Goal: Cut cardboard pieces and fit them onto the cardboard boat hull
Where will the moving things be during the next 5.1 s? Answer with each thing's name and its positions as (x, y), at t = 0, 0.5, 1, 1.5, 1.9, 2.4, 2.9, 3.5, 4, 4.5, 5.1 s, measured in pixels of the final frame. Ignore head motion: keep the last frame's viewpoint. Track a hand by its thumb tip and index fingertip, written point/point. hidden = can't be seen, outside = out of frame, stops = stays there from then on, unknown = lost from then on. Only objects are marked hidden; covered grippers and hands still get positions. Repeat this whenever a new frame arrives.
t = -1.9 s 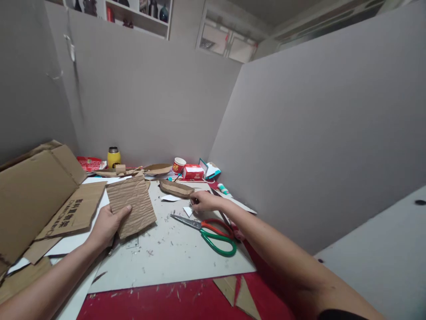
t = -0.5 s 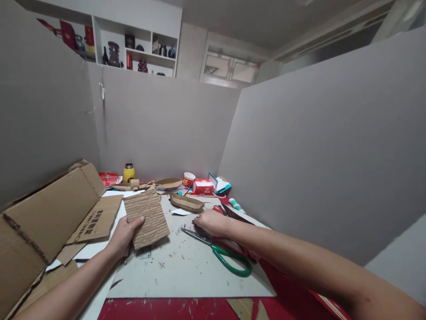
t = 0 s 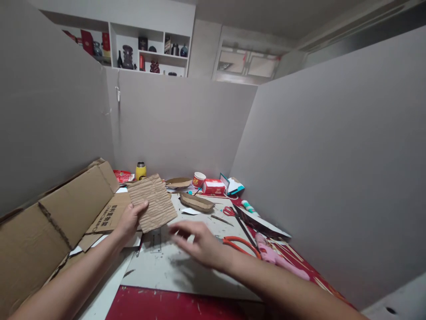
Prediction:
corrugated cardboard piece: (152, 203) (171, 215) (175, 221) (175, 219) (174, 210) (176, 205) (199, 180) (217, 172) (188, 203) (180, 207) (177, 205)
cardboard boat hull: (197, 203) (197, 203) (197, 203) (197, 203) (197, 203) (197, 203) (197, 203) (190, 216) (182, 231) stops
left hand: (150, 203)/(150, 199) (166, 213)/(170, 208) (170, 217)/(172, 211) (169, 217)/(172, 210) (160, 220)/(166, 205) (157, 191)/(157, 191) (165, 177)/(174, 183) unknown
right hand: (172, 246)/(165, 234) (176, 213)/(175, 217) (182, 210)/(177, 216) (182, 210)/(178, 217) (193, 193)/(182, 203) (191, 201)/(185, 201) (216, 177)/(216, 169) (228, 172)/(229, 168) (200, 190)/(197, 186) (194, 202)/(189, 187) (189, 218)/(185, 214)

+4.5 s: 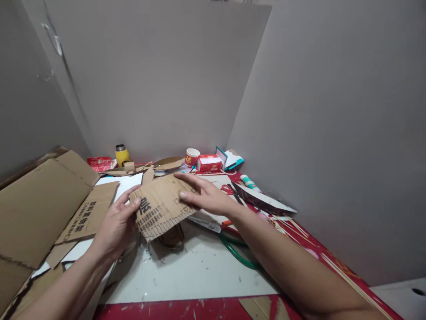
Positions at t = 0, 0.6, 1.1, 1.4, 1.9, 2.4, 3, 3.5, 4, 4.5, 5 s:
corrugated cardboard piece: (163, 206) (160, 202) (164, 207) (165, 210) (167, 212) (165, 194) (168, 211) (166, 216) (137, 195) (142, 208) (144, 212)
large scissors with green and orange handles: (225, 236) (225, 236) (225, 236) (225, 236) (225, 236) (225, 236) (225, 236) (225, 236) (225, 232) (241, 229) (218, 214)
left hand: (146, 198)/(143, 184) (153, 193)/(152, 182) (152, 203)/(154, 193) (152, 206)/(155, 198) (152, 208)/(156, 201) (144, 189)/(146, 173) (161, 195)/(168, 192) (162, 195)/(167, 191) (137, 177)/(140, 170) (139, 180)/(144, 174) (135, 181)/(142, 172)
right hand: (181, 197)/(175, 177) (177, 215)/(172, 209) (180, 219)/(169, 213) (180, 221)/(170, 214) (181, 220)/(172, 213) (184, 205)/(176, 200) (175, 195)/(169, 195) (172, 199)/(168, 202) (241, 237)/(239, 235) (248, 231)/(250, 234) (215, 229)/(209, 206)

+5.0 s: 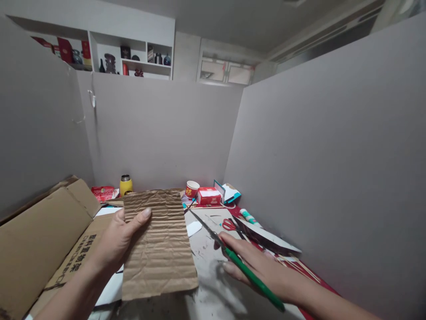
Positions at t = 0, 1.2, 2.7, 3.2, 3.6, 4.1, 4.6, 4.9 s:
corrugated cardboard piece: (157, 243) (170, 252) (185, 304) outside hidden hidden (151, 294) (129, 259)
large scissors with green and orange handles: (226, 249) (221, 251) (238, 288) outside outside outside (234, 272) (201, 265)
left hand: (153, 209)/(155, 202) (165, 217)/(165, 209) (181, 252)/(180, 237) outside unknown
right hand: (225, 267)/(215, 241) (216, 264)/(215, 256) (229, 301)/(243, 307) outside outside outside (203, 284)/(214, 274) (178, 278)/(190, 268)

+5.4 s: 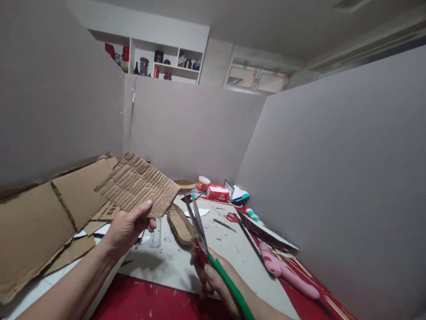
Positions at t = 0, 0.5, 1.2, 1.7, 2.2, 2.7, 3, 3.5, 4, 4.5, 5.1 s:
corrugated cardboard piece: (138, 187) (147, 193) (149, 198) (150, 199) (155, 205) (157, 206) (165, 215) (165, 216) (147, 248) (111, 176) (115, 177)
large scissors with green and orange handles: (205, 252) (201, 251) (202, 251) (204, 253) (204, 250) (204, 251) (207, 250) (209, 251) (210, 293) (200, 296) outside
left hand: (152, 203)/(152, 211) (161, 207)/(164, 223) (165, 213)/(170, 234) (167, 214)/(171, 239) (172, 221)/(175, 243) (161, 210)/(159, 211) (165, 215)/(165, 214) (167, 221)/(168, 215) (131, 233)/(149, 222) (109, 184)/(112, 175) (113, 184)/(115, 178)
right hand: (204, 268)/(197, 270) (194, 262)/(193, 264) (194, 262)/(190, 258) (195, 259)/(194, 268) (197, 257)/(191, 259) (198, 256)/(202, 269) (200, 256)/(197, 260) (201, 256)/(202, 266) outside/(209, 309) (190, 315)/(200, 312) outside

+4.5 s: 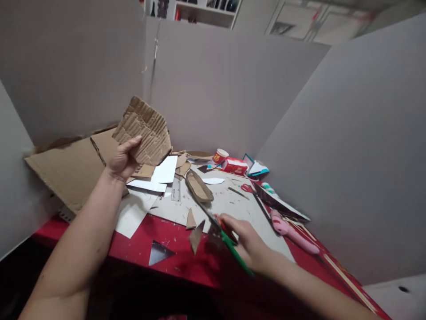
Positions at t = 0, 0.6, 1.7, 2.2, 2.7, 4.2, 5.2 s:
corrugated cardboard piece: (143, 132) (145, 135) (206, 211) (201, 205) (154, 197) (187, 181) (190, 195)
large scissors with green and orange handles: (220, 230) (168, 286) (236, 202) (237, 190) (251, 182) (227, 167) (224, 198)
left hand: (142, 139)/(144, 132) (143, 141)/(144, 136) (204, 197)/(215, 187) (199, 200)/(210, 186) (148, 191)/(154, 172) (185, 162)/(184, 161) (189, 175)/(191, 173)
right hand: (212, 240)/(219, 240) (183, 302)/(173, 283) (214, 214)/(218, 225) (223, 200)/(228, 211) (245, 190)/(242, 199) (218, 170)/(221, 176) (225, 209)/(216, 212)

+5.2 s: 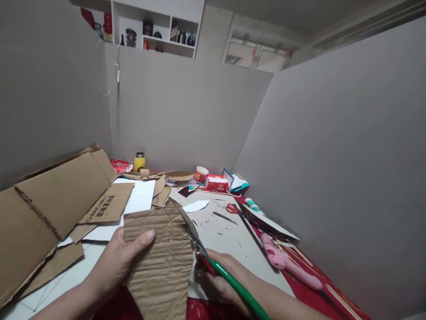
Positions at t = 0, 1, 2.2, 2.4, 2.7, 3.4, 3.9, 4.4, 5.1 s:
corrugated cardboard piece: (160, 262) (161, 269) (163, 275) (163, 276) (147, 280) (126, 232) (128, 231) (137, 242) (152, 250)
large scissors with green and orange handles: (206, 256) (209, 263) (210, 267) (210, 268) (212, 274) (198, 269) outside (207, 222) (180, 222)
left hand: (156, 232)/(162, 220) (160, 236)/(166, 226) (160, 245)/(169, 233) (160, 247)/(169, 235) (150, 250)/(161, 237) (128, 209)/(134, 206) (128, 210)/(134, 200) (137, 217)/(142, 211) (156, 235)/(156, 228)
right hand: (208, 284)/(199, 279) (209, 288)/(208, 281) unknown

